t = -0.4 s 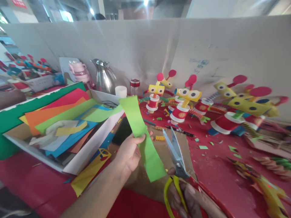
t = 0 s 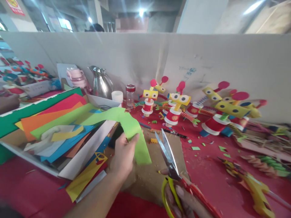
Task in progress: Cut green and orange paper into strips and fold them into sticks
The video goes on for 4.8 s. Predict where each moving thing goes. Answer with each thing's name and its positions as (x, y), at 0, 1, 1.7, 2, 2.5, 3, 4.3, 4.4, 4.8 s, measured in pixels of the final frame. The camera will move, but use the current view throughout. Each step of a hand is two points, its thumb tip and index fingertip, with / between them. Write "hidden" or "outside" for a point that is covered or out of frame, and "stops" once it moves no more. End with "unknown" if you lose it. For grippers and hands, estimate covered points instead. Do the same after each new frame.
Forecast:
red and yellow handled scissors: (174, 174) (210, 174) (215, 175) stops
green paper strip: (131, 126) (127, 128) (163, 162) (157, 144) (161, 164) (141, 165) (141, 170) (142, 173) (154, 175)
tapered green paper strip: (128, 130) (119, 129) (157, 165) (155, 151) (149, 137) (136, 128) (113, 120) (112, 120) (127, 136)
left hand: (142, 134)/(139, 129) (136, 129)/(130, 127) (163, 150)/(161, 142) (144, 131)/(138, 141) (124, 125)/(136, 125) (115, 119)/(129, 116) unknown
right hand: (176, 186)/(159, 174) (211, 178)/(210, 170) (174, 176)/(174, 167) (185, 167)/(182, 166) (204, 176)/(196, 171) (174, 192)/(170, 194) (171, 187)/(173, 196) (173, 188)/(173, 195) (173, 186)/(171, 190)

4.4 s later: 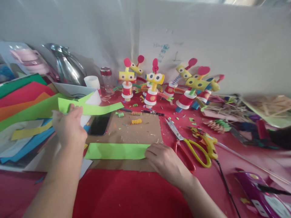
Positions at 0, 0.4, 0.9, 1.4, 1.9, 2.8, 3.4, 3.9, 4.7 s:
green paper strip: (123, 151) (132, 150) (136, 149) (137, 149) (133, 149) (126, 150) stops
tapered green paper strip: (89, 109) (106, 122) stops
left hand: (78, 107)/(52, 100) (135, 143)/(136, 138) (139, 154)/(136, 157) (138, 152)/(133, 155) (134, 154)/(128, 155) (99, 149)/(99, 152) (93, 155)/(102, 154) (108, 171)/(109, 152) (118, 173)/(117, 153)
right hand: (150, 156)/(150, 162) (150, 155)/(148, 159) (154, 154)/(155, 156) (156, 153)/(159, 154) (159, 154)/(159, 154) (160, 152)/(160, 155) (165, 157)/(160, 158) (152, 166)/(156, 157) (143, 169)/(144, 153)

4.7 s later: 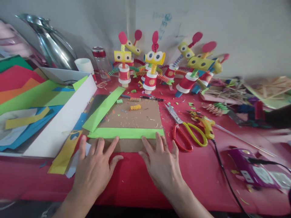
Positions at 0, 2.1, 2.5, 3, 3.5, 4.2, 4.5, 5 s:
green paper strip: (126, 133) (124, 133) (124, 133) (130, 150) (123, 137) (122, 135) stops
left hand: (119, 155)/(117, 137) (81, 161)/(80, 147) (135, 164)/(137, 155) (133, 151)/(134, 139) (133, 140)/(140, 135) (136, 133)/(134, 137) (134, 133)/(133, 137) (134, 134)/(135, 135)
right hand: (143, 150)/(143, 137) (154, 140)/(152, 134) (155, 141)/(157, 147) (164, 149)/(157, 138) (148, 139)/(147, 139) (160, 133)/(157, 131) stops

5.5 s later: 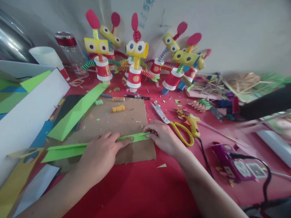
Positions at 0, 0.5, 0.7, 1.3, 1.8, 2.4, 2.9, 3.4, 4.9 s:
green paper strip: (98, 145) (108, 145) (108, 145) (106, 145) (104, 146) (103, 146) (106, 146) stops
left hand: (108, 146)/(131, 140) (112, 146)/(119, 145) (95, 148)/(98, 153) (70, 151)/(63, 161) (58, 155)/(55, 164) (68, 154)/(69, 155) (79, 151)/(75, 156) (60, 159)/(59, 162) (93, 175)/(80, 152)
right hand: (149, 134)/(144, 134) (126, 157)/(117, 138) (123, 158)/(116, 143) (123, 159)/(116, 142) (123, 159)/(114, 144) (122, 160)/(113, 144) (122, 160)/(112, 145) (122, 160)/(112, 146) (121, 161)/(113, 144)

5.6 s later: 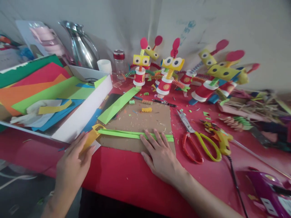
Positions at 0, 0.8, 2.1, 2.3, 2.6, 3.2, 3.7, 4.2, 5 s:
green paper strip: (135, 136) (131, 135) (139, 132) (139, 132) (131, 127) (134, 121) (132, 118) (129, 121) (134, 120)
left hand: (92, 148)/(88, 134) (142, 133)/(143, 135) (160, 132)/(162, 136) (159, 130)/(161, 133) (158, 130)/(166, 128) (161, 130)/(173, 126) (156, 123)/(161, 126) (158, 125)/(159, 129) (157, 123)/(164, 126)
right hand: (145, 152)/(140, 136) (145, 149)/(145, 134) (171, 132)/(168, 130) (170, 134)/(167, 132) (173, 130)/(171, 129) (177, 126)/(176, 125) (173, 129)/(176, 118) (168, 127)/(170, 128) (167, 128)/(165, 122)

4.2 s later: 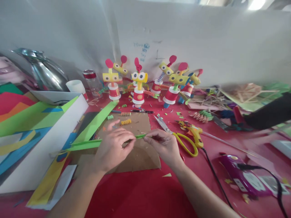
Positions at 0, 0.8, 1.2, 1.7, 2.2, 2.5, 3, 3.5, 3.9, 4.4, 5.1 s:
green paper strip: (104, 142) (110, 139) (112, 147) (106, 151) (110, 145) (109, 145) (111, 146) (112, 147) (114, 146) (123, 146) (120, 148)
left hand: (134, 138)/(135, 142) (133, 137)/(140, 138) (128, 139)/(132, 140) (121, 142)/(126, 144) (128, 146)/(131, 146) (130, 147)/(131, 145) (128, 147)/(130, 148) (123, 149)/(128, 149) (123, 144)/(127, 145) (118, 147)/(123, 150) (98, 162)/(105, 159)
right hand: (144, 138)/(146, 138) (144, 139)/(140, 134) (147, 140)/(139, 140) (142, 140)/(139, 142) (146, 144)/(143, 143) (147, 145)/(142, 143) (142, 143)/(136, 144) (140, 144)/(136, 145) (139, 145)/(137, 144) (134, 142)/(129, 146) (136, 142)/(124, 145)

